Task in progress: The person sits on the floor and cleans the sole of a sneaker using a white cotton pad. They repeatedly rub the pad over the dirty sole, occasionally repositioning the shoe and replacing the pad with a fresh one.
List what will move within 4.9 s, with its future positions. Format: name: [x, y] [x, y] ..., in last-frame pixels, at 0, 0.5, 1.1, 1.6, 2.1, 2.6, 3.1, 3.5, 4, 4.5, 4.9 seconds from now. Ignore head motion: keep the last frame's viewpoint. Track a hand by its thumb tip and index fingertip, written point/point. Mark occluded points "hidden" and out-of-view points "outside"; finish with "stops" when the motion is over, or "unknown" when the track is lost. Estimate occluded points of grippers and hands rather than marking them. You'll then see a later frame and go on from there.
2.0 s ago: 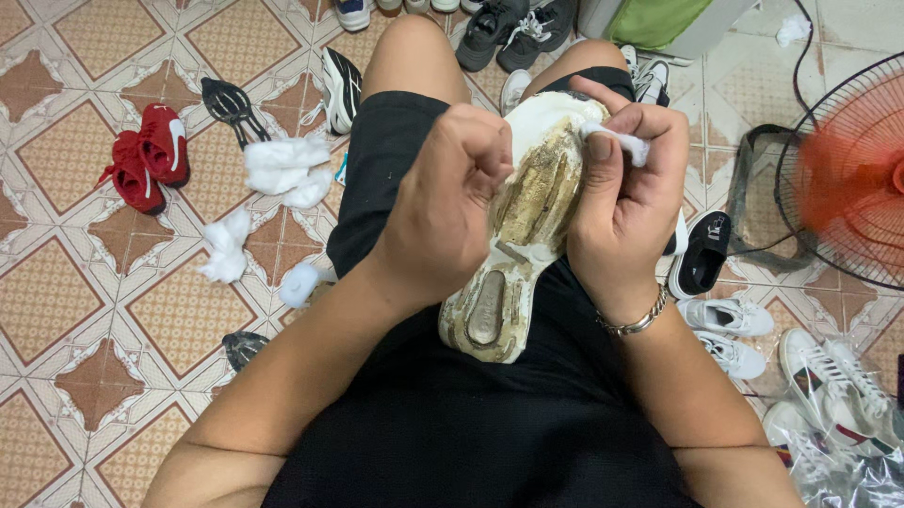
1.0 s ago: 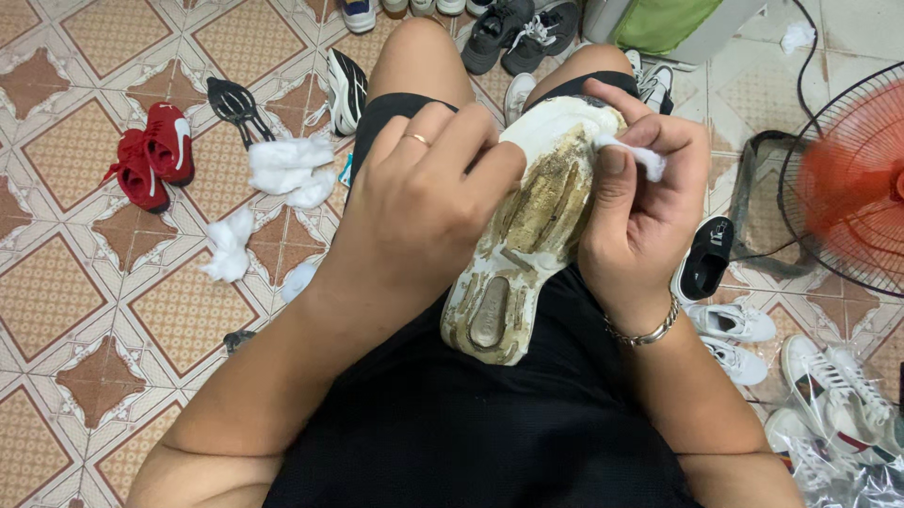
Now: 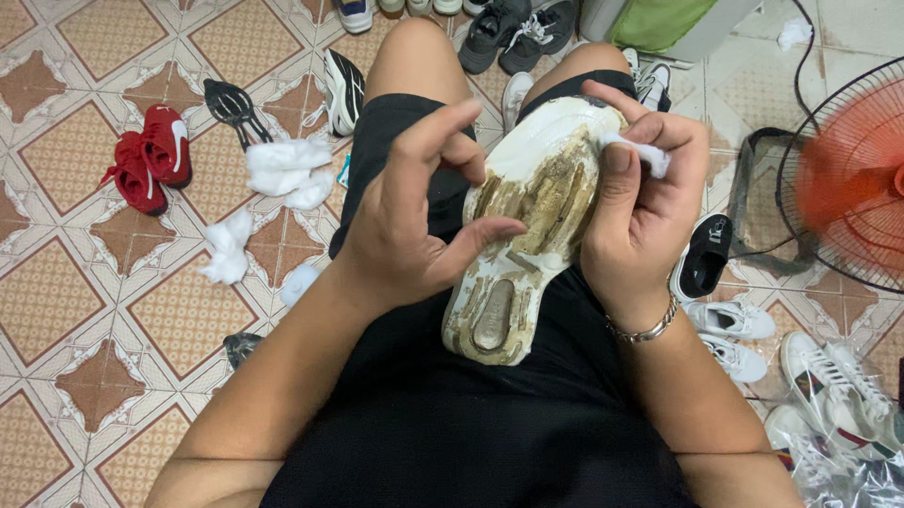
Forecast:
small white cotton pad: [638, 150] [627, 155] [638, 148] [645, 137] [669, 152] [657, 164] [654, 162] [655, 154] [654, 144] [645, 155] [624, 168]
left hand: [517, 220]/[482, 139] [501, 183]/[491, 176] [493, 210]/[473, 210] [493, 216]/[479, 212] [498, 177]/[504, 131] [534, 220]/[536, 189] [520, 222]/[507, 222] [513, 241]/[493, 233] [484, 205]/[488, 194] [533, 182]/[536, 114] [523, 255]/[501, 136]
right hand: [616, 147]/[630, 132] [603, 149]/[619, 138] [615, 146]/[628, 132] [623, 133]/[637, 123] [651, 151]/[657, 146] [636, 163]/[648, 155] [632, 159]/[644, 156] [635, 151]/[644, 150] [632, 141]/[643, 135] [625, 153]/[636, 140] [596, 153]/[610, 146]

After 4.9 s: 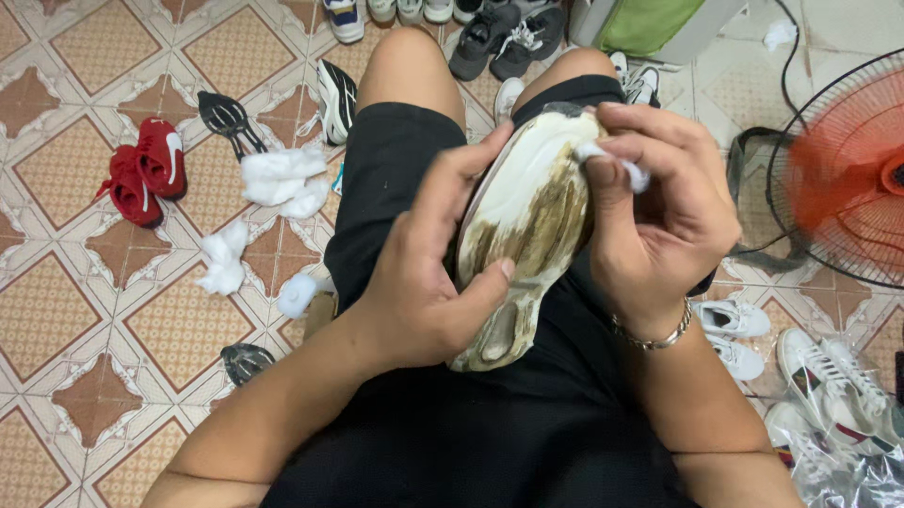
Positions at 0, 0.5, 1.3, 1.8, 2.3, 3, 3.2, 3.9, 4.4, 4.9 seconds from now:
white sneaker with dirty sole: [523, 237] [503, 238] [499, 242] [502, 241] [497, 248] [497, 241] [495, 245] stops
small white cotton pad: [619, 165] [550, 193] [552, 192] [573, 160] [563, 188] [552, 175] [563, 173] [558, 179] [560, 190] [588, 195]
left hand: [521, 252]/[497, 135] [532, 226]/[502, 105] [524, 240]/[498, 123] [524, 237]/[489, 130] [522, 242]/[490, 135] [517, 238]/[483, 134] [517, 239]/[484, 131] [514, 236]/[485, 132] [509, 228]/[478, 122] [508, 246]/[474, 137]
right hand: [590, 151]/[605, 144] [543, 168]/[540, 161] [543, 166]/[545, 165] [552, 152]/[547, 154] [549, 170]/[543, 165] [541, 171]/[530, 162] [543, 168]/[533, 161] [548, 175]/[537, 166] [556, 176]/[547, 168] [572, 167]/[582, 165]

